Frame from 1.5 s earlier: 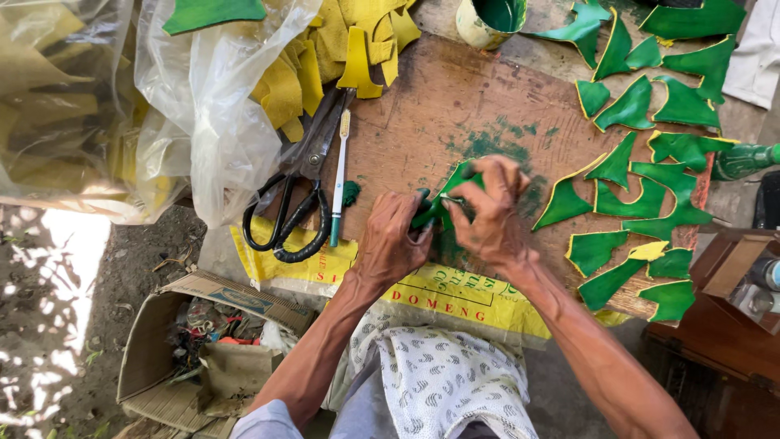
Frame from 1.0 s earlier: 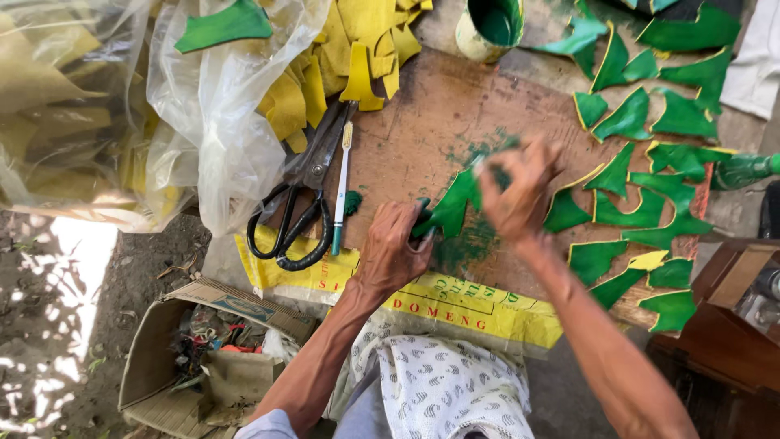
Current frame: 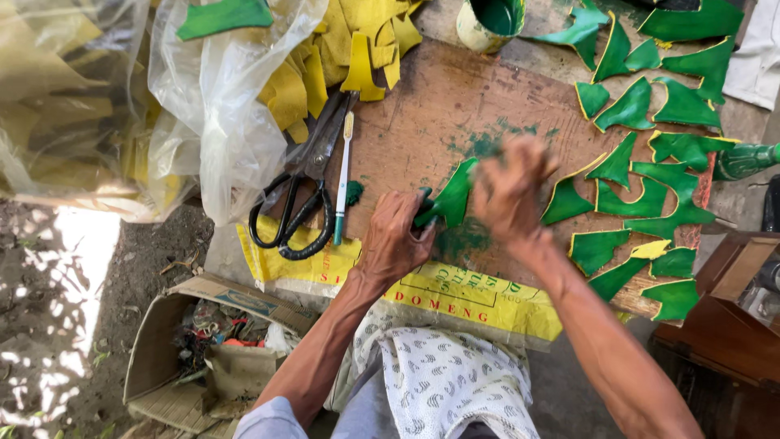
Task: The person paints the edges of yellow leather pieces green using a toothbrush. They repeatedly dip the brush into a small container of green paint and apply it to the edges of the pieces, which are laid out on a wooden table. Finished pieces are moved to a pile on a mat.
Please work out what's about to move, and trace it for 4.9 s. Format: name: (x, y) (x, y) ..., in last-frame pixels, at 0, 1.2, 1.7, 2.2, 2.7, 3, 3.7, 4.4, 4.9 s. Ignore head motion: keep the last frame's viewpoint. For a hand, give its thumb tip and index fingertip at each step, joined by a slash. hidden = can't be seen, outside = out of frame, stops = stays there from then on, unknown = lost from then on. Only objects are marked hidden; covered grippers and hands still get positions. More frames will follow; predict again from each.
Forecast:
green leather piece with a notch and long tip: (452, 196) (448, 185) (454, 196) (457, 195) (482, 165) (481, 166) (489, 149) (492, 160) (503, 153)
small green-stained white dauber: (478, 174) (445, 194) (487, 179) (470, 213) (468, 201) (485, 192) (462, 184) (533, 99) (672, 121)
left hand: (432, 225)/(425, 195) (430, 225)/(419, 194) (430, 227)/(419, 197) (411, 242)/(405, 213) (420, 233)/(412, 202) (442, 211)/(434, 186) (446, 208)/(439, 177) (446, 208)/(442, 182) (467, 193)/(465, 166)
right hand: (471, 180)/(480, 175) (454, 188)/(463, 186) (487, 179)/(499, 178) (471, 218)/(481, 212) (473, 207)/(485, 201) (487, 198)/(496, 191) (470, 180)/(482, 175) (522, 110)/(535, 106) (668, 127)/(673, 136)

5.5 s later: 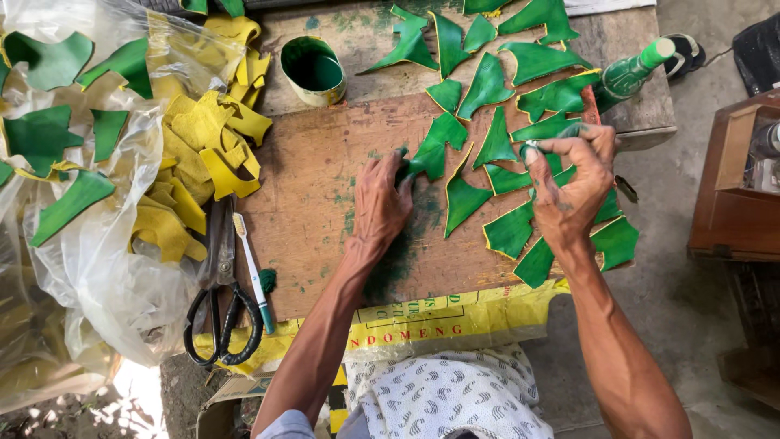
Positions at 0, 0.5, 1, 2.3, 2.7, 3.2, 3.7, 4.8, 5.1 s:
boot-shaped green leather piece: hidden outside outside outside outside outside outside (152, 302) (240, 280)
small green-stained white dauber: (529, 149) (508, 142) (476, 124) (454, 134) (455, 131) (454, 134) (451, 138) (400, 180) (389, 198)
small flared green leather piece: hidden outside outside outside outside outside (203, 64) (81, 127) (81, 127)
green leather piece with yellow patch: hidden hidden outside outside hidden hidden hidden (28, 121) hidden
left hand: (410, 180)/(404, 154) (408, 180)/(403, 156) outside/(324, 11) outside outside (186, 19)/(181, 10) (226, 10)/(227, 16) (262, 223)/(253, 206) (304, 270)/(289, 246)
right hand: (528, 151)/(540, 148) (509, 145)/(520, 139) (480, 129)/(487, 119) (454, 140)/(465, 127) (455, 137)/(464, 123) (455, 141)/(465, 126) (450, 145)/(460, 130) (408, 180)/(412, 167) (394, 203)/(397, 194)

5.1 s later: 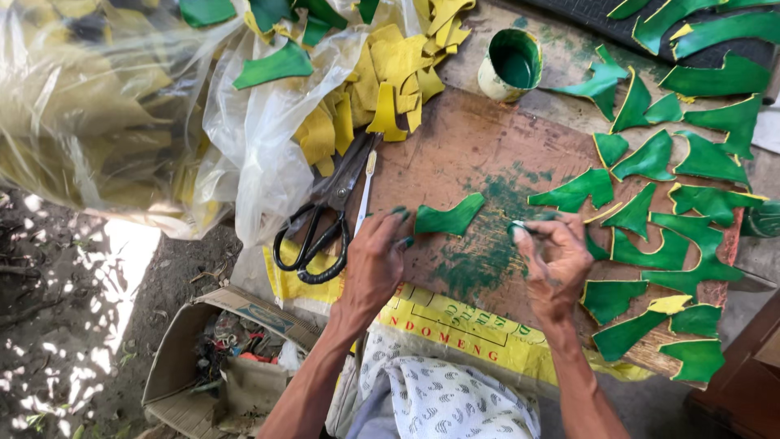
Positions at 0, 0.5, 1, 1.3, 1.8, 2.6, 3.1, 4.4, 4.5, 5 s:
boot-shaped green leather piece: (448, 217) (454, 236) (457, 225) (453, 229) (455, 227) (458, 213) (457, 212) (460, 205) (464, 201) (457, 217)
small green-stained white dauber: (517, 227) (482, 222) (483, 233) (467, 241) (470, 239) (447, 246) (449, 236) (448, 220) (437, 229) (454, 216)
left hand: (397, 241)/(403, 213) (419, 237)/(441, 211) (426, 254)/(439, 237) (431, 254)/(444, 236) (441, 256)/(442, 251) (428, 229)/(428, 222) (427, 228)/(427, 224) (400, 224)/(407, 219) (397, 228)/(404, 224) (445, 267)/(419, 223)
right hand: (518, 233)/(525, 228) (484, 225)/(490, 221) (483, 238)/(488, 235) (468, 247)/(472, 237) (470, 245)/(473, 237) (454, 247)/(458, 238) (451, 237)/(457, 232) (444, 228)/(452, 222) (443, 228)/(452, 222) (455, 218)/(463, 215)

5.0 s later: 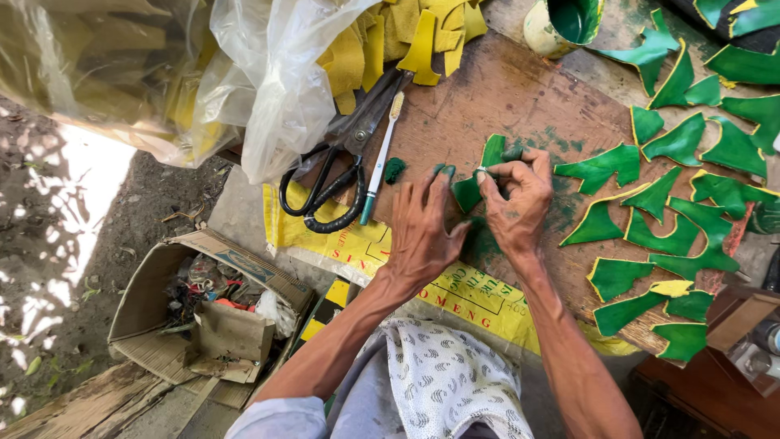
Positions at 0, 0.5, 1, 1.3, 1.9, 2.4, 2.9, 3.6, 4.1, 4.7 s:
boot-shaped green leather piece: (480, 174) (483, 171) (481, 177) (479, 175) (481, 179) (483, 187) (484, 194) (477, 201) (470, 200) (476, 205)
small green-stained white dauber: (479, 172) (474, 196) (505, 176) (494, 172) (511, 175) (532, 189) (488, 210) (504, 184) (482, 198) (501, 183)
left hand: (463, 226)/(446, 174) (462, 219)/(453, 170) (465, 215)/(451, 169) (466, 216)/(449, 168) (460, 218)/(451, 168) (449, 213)/(462, 158) (443, 214)/(464, 163) (448, 217)/(463, 167) (448, 218)/(464, 167) (446, 223)/(463, 173)
right hand: (480, 175)/(489, 173) (480, 197)/(489, 191) (498, 176)/(509, 177) (492, 171)/(504, 173) (513, 178)/(524, 177) (531, 194)/(543, 189) (494, 213)/(504, 207) (499, 189)/(511, 190) (494, 191)/(507, 189) (494, 187)/(506, 185)

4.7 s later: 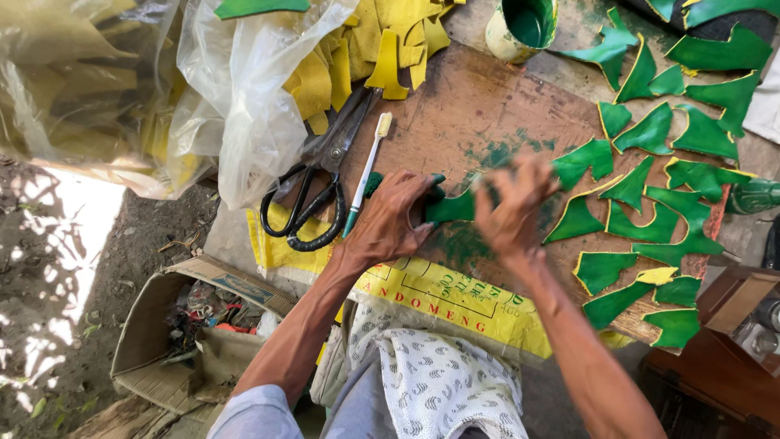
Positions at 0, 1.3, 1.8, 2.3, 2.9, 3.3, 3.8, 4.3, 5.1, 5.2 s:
boot-shaped green leather piece: (453, 207) (446, 204) (462, 191) (465, 179) (466, 171) (466, 178) (468, 162) (465, 162) (465, 165) (463, 174)
small green-stained white dauber: (478, 183) (453, 206) (523, 169) (466, 206) (453, 205) (489, 176) (446, 195) (448, 186) (448, 192) (465, 185)
left hand: (427, 227)/(438, 178) (429, 228)/(438, 180) (439, 228)/(440, 180) (431, 217)/(447, 177) (444, 226)/(446, 171) (445, 227)/(439, 170) (449, 231)/(432, 167) (457, 231)/(424, 170) stops
right hand: (472, 187)/(483, 185) (467, 195)/(480, 193) (520, 173)/(532, 170) (469, 212)/(478, 203) (463, 201)/(475, 197) (482, 181)/(493, 177) (450, 201)/(460, 192) (448, 197)/(457, 185) (457, 195)/(465, 188) (461, 193)/(468, 186)

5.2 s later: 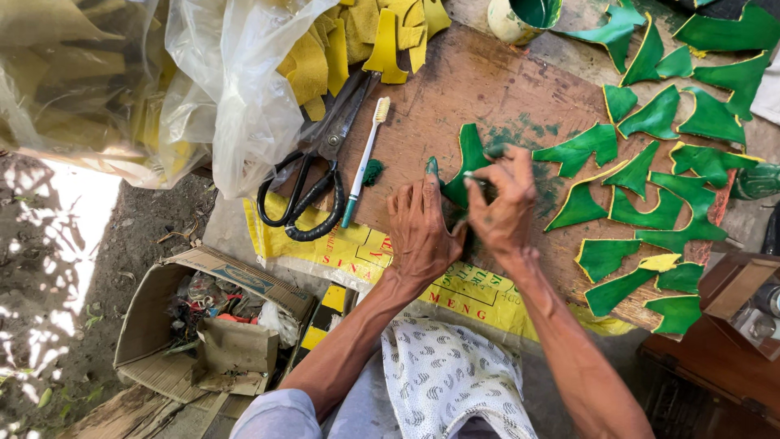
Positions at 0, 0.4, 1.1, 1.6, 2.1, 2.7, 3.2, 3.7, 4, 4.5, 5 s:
boot-shaped green leather piece: (467, 167) (465, 166) (469, 162) (468, 164) (460, 203) (462, 203) (553, 124) (568, 117) (578, 119) (591, 119) (591, 119)
small green-stained white dauber: (468, 178) (462, 200) (461, 184) (462, 190) (471, 210) (489, 182) (615, 202) (600, 203) (600, 194) (599, 164) (593, 159)
left hand: (463, 224)/(431, 171) (463, 223)/(437, 173) (459, 214)/(435, 168) (462, 216)/(435, 170) (430, 233)/(438, 175) (430, 229)/(441, 176) (513, 155)/(535, 103) (538, 145)/(556, 90) (545, 145)/(563, 89) outside outside
right hand: (464, 186)/(472, 179) (469, 198)/(476, 188) (462, 184)/(473, 182) (479, 177)/(489, 176) (482, 210)/(491, 206) (502, 181)/(514, 181) (617, 206)/(626, 202) (597, 208)/(609, 205) (600, 198)/(611, 194) (599, 171)/(614, 164) (591, 164)/(608, 155)

